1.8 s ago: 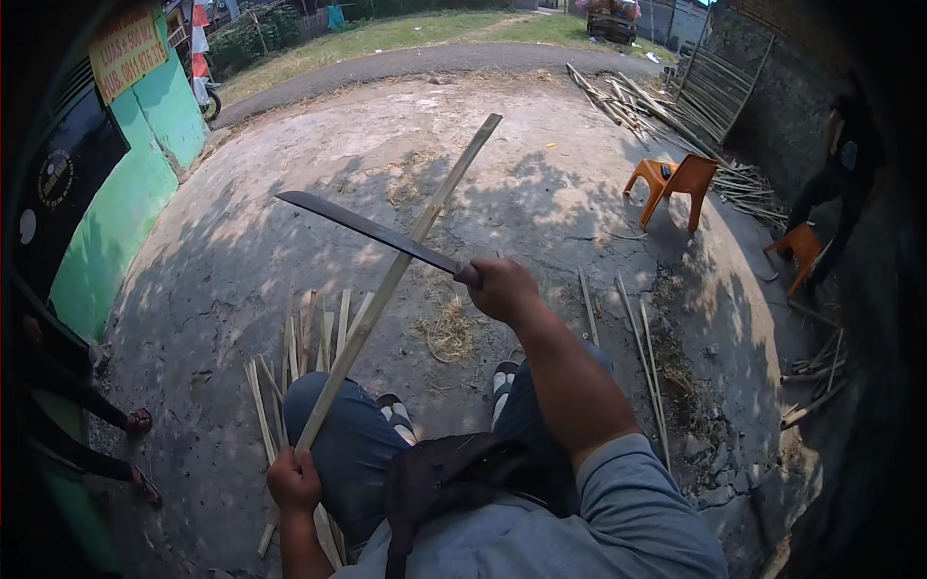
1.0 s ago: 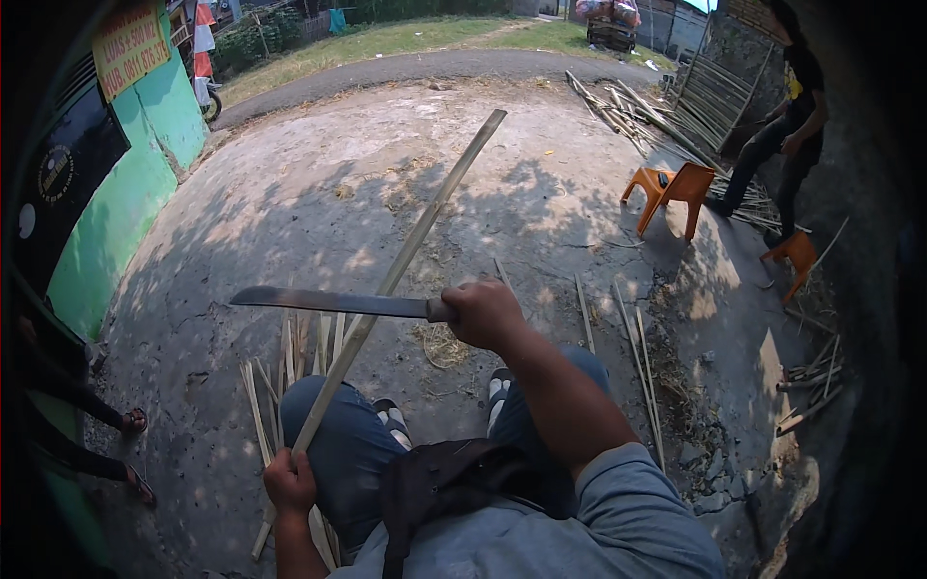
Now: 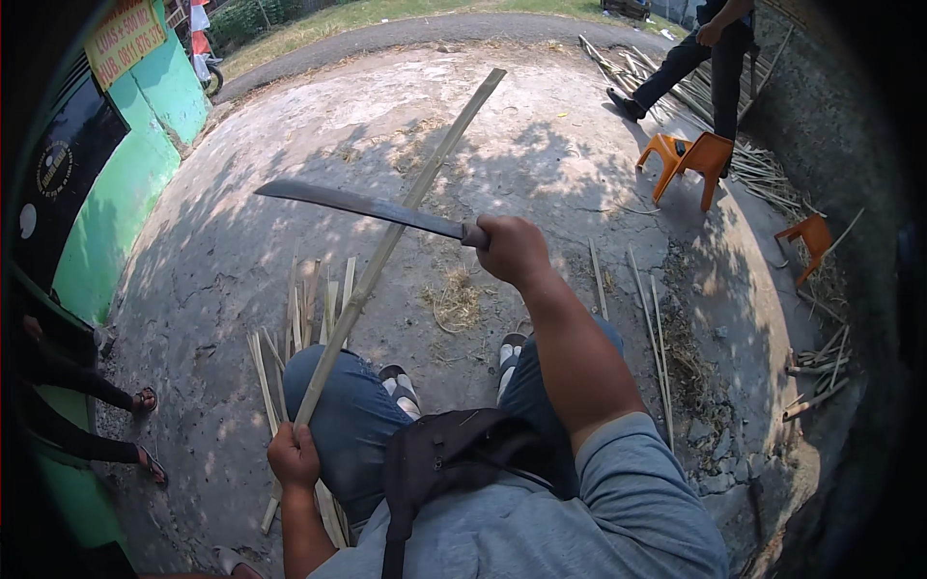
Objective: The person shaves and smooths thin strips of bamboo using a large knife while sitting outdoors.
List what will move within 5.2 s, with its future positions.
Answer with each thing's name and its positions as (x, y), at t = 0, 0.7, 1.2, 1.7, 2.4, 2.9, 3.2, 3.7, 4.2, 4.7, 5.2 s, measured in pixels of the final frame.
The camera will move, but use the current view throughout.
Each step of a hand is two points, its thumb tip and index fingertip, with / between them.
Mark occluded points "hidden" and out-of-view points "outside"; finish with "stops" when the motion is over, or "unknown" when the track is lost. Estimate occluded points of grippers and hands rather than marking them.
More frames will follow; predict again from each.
large machete knife: (377, 210) (406, 182) (374, 269) (457, 184) (450, 174) (394, 262) (482, 175) (441, 179) (413, 236) (432, 208) (469, 185)
wide flat bamboo strip: (369, 278) (405, 274) (428, 269) (394, 289) (397, 265) (406, 251) (417, 271) (411, 259) (411, 253) (397, 242) (402, 270)
left hand: (305, 421)/(301, 436) (316, 425)/(310, 440) (323, 417)/(315, 431) (314, 415)/(305, 431) (312, 408)/(305, 425) stops
right hand: (476, 237)/(481, 237) (504, 227)/(512, 223) (490, 281)/(491, 275) (534, 236)/(538, 232) (521, 238)/(539, 230) (489, 260)/(503, 253) (548, 229)/(553, 227) (531, 224)/(537, 223) (517, 238)/(529, 240) (538, 235)/(545, 230) (548, 233)/(551, 233)

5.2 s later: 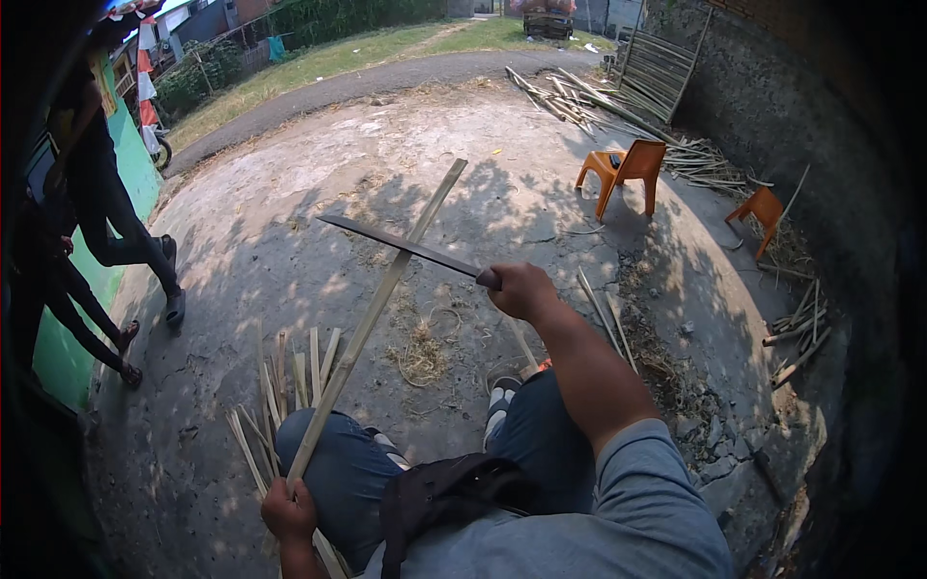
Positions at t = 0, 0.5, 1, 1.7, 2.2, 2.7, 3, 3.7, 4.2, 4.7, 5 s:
large machete knife: (408, 246) (403, 237) (352, 309) (356, 286) (324, 375) (318, 375) (350, 317) (335, 320) (355, 302) (368, 300) (357, 303)
wide flat bamboo strip: (359, 337) (358, 343) (351, 344) (357, 350) (358, 348) (347, 330) (336, 362) (337, 359) (345, 368) (349, 369) (352, 357)
left hand: (299, 478)/(292, 493) (300, 480)/(294, 493) (302, 481)/(296, 495) (309, 493)/(303, 505) (305, 497)/(300, 508) (304, 481)/(300, 495) stops
right hand: (491, 279)/(493, 278) (477, 274)/(481, 274) (444, 305)/(454, 304) (440, 292)/(456, 292) (407, 331)/(419, 324) (415, 353)/(423, 349) (441, 319)/(442, 316) (427, 320)/(435, 319) (438, 310)/(447, 309) (450, 307)/(454, 306) (446, 303)/(451, 304)

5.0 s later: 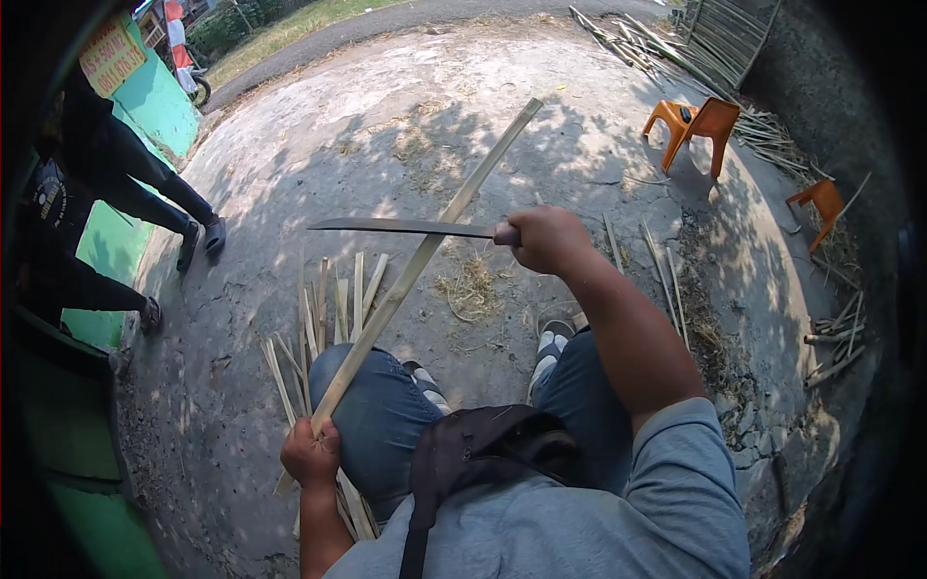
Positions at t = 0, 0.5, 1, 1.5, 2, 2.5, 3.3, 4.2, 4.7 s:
large machete knife: (414, 227) (456, 190) (442, 186) (394, 239) (415, 213) (417, 194) (370, 280) (423, 174) (388, 226)
wide flat bamboo strip: (403, 285) (402, 295) (399, 320) (389, 309) (401, 302) (403, 290) (400, 273) (398, 281) (391, 274)
left hand: (331, 417)/(317, 426) (325, 428)/(314, 433) (330, 435)/(321, 447) (336, 452)/(335, 463) (337, 446)/(326, 465) (331, 441)/(333, 463) (327, 437)/(333, 464) stops
right hand: (514, 235)/(519, 237) (549, 226)/(544, 218) (540, 220)/(539, 212) (513, 248)/(520, 238) (513, 236)/(517, 236) (504, 221)/(506, 224) (487, 268)/(489, 264) (507, 219)/(512, 219) (496, 244)/(500, 241)

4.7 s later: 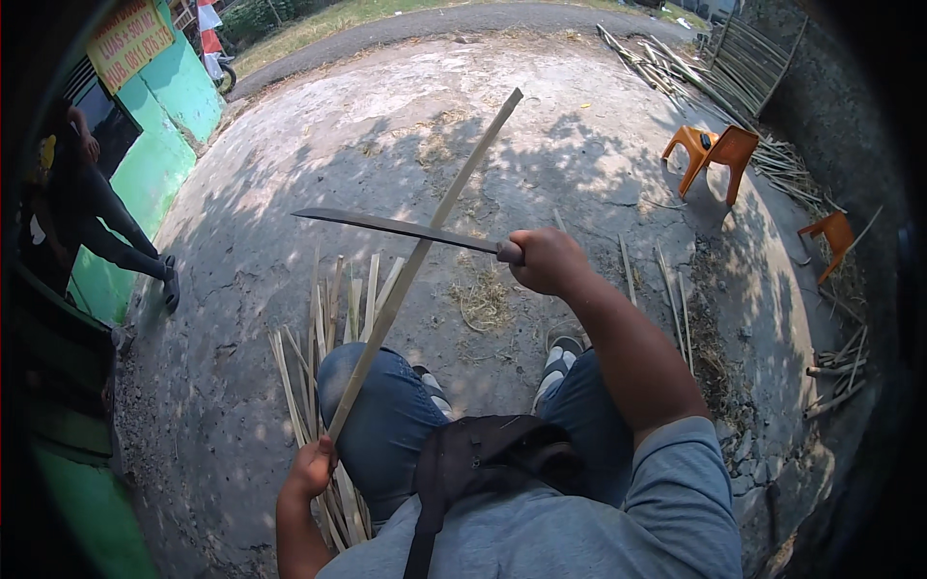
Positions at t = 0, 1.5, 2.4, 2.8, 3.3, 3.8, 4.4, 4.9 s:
large machete knife: (408, 230) (526, 128) (676, 222) (689, 373) (652, 412) (694, 408) (677, 414) (659, 415)
wide flat bamboo strip: (406, 278) (365, 260) hidden hidden hidden hidden hidden hidden
thin bamboo strip: (675, 311) (675, 311) (675, 311) (675, 311) (675, 311) (683, 374) (668, 367) (663, 354)
left hand: (324, 432)/(333, 465) (300, 436)/(313, 463) (336, 503)/(332, 507) (337, 495)/(336, 501) (324, 493)/(323, 491) (306, 493)/(303, 489) (304, 490)/(300, 490) (320, 498)/(317, 496)
right hand: (513, 256)/(517, 253) (567, 217)/(573, 208) (662, 271)/(666, 278) (669, 404)/(678, 405) (640, 456)/(646, 459) (683, 452)/(690, 451) (666, 458)/(673, 457) (655, 464)/(661, 464)

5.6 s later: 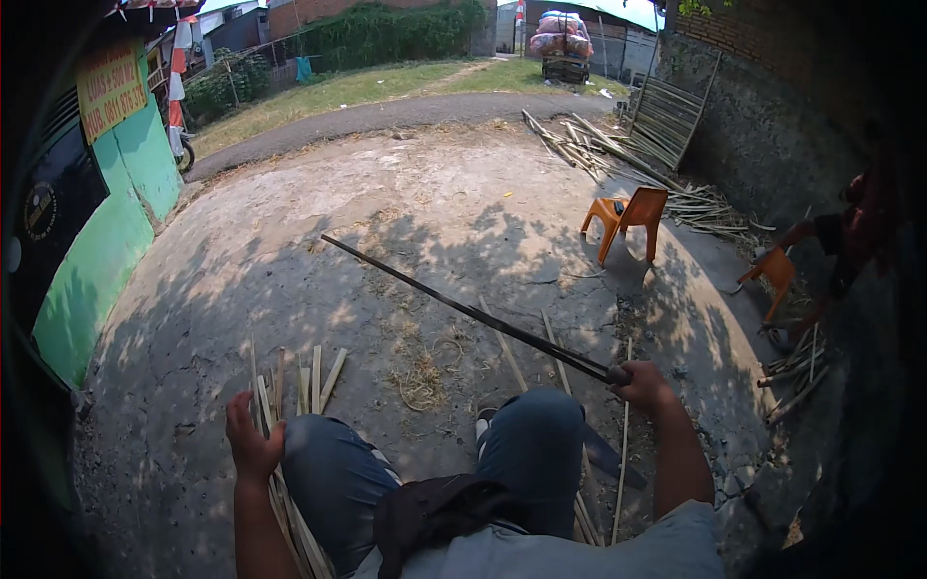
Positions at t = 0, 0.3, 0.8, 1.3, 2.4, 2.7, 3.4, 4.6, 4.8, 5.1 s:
large machete knife: (529, 340) (458, 373) (410, 298) (304, 408) (310, 387) (308, 364) (310, 369) (336, 318) (312, 368) (337, 311)
thin bamboo strip: (471, 311) (369, 387) (359, 396) (379, 328) (359, 358) (338, 364) stops
left hand: (279, 425)/(249, 392) (282, 403)/(263, 366) (275, 463)/(268, 464) (307, 472)/(303, 490) stops
right hand: (615, 387)/(622, 377) (570, 370)/(576, 356) (523, 307)/(528, 295) (394, 387)/(404, 381) (390, 376)/(406, 371) (392, 373)/(405, 369) (396, 364)/(408, 361) (418, 345)/(426, 342) (406, 362)/(415, 358) (417, 340)/(425, 337)

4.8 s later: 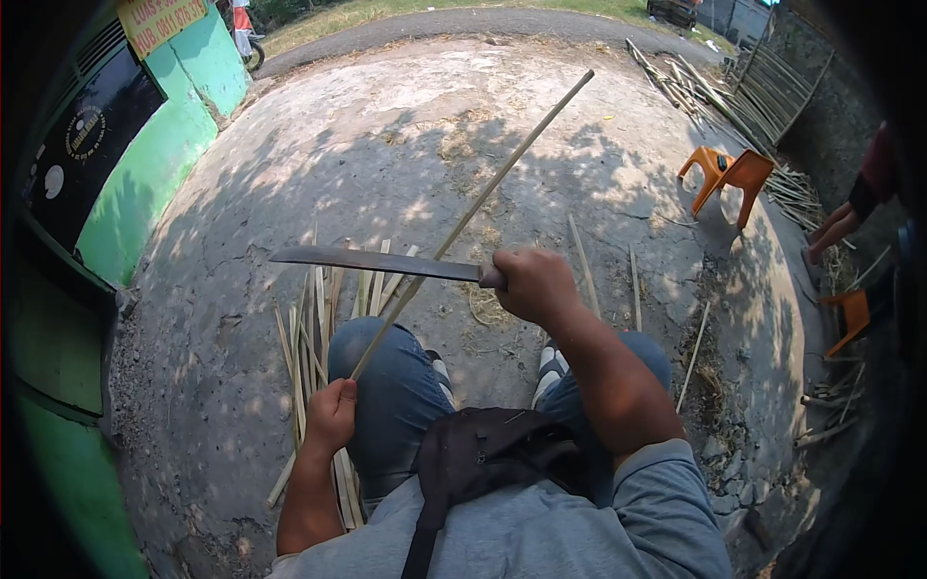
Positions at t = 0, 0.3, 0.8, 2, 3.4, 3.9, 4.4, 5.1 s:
large machete knife: (387, 263) (426, 200) (432, 184) (422, 194) (383, 264) (412, 228) (413, 215) (416, 216)
right hand: (499, 271)/(510, 268) (516, 248)/(526, 246) (522, 239)/(534, 242) (518, 246)/(528, 247) (495, 279)/(504, 274) (510, 264)/(517, 262) stops

